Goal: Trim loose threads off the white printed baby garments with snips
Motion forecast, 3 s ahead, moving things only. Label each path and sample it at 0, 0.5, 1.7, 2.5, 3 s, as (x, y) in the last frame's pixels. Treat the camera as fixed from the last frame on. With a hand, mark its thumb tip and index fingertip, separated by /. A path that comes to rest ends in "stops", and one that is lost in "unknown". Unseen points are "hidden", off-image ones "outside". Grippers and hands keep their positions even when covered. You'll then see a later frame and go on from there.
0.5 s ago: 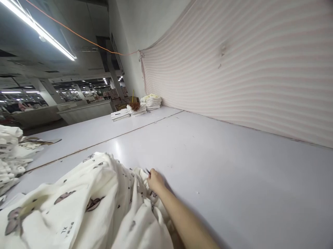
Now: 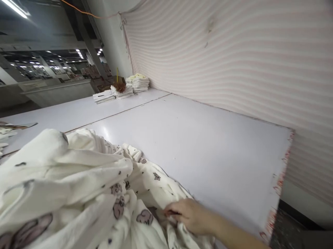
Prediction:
black thread snips: (171, 213) outside outside hidden hidden
bundle of white printed baby garments: (94, 194) outside hidden hidden hidden
right hand: (173, 204)/(169, 204) outside/(239, 238) outside unknown

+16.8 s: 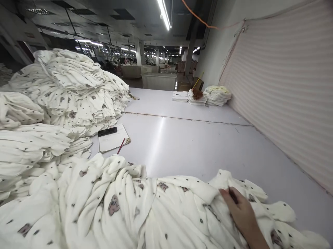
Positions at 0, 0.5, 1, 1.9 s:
black thread snips: (233, 195) hidden hidden (102, 145)
bundle of white printed baby garments: (156, 211) (180, 170) (198, 140) hidden
red pencil: (121, 146) (121, 146) (121, 146) (115, 135)

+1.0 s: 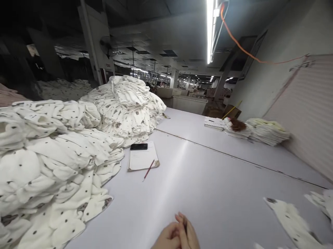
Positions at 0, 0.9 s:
red pencil: (149, 169) (146, 153)
left hand: (177, 221)/(178, 223) (130, 161)/(133, 161)
right hand: (172, 211)/(169, 205) (140, 150)/(141, 151)

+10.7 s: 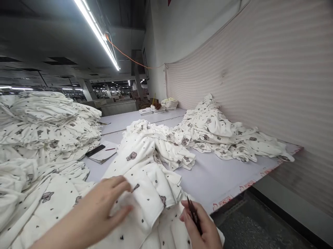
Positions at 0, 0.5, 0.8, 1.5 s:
black thread snips: hidden (185, 198) (172, 204) (168, 217)
bundle of white printed baby garments: hidden (141, 180) (134, 181) (133, 182)

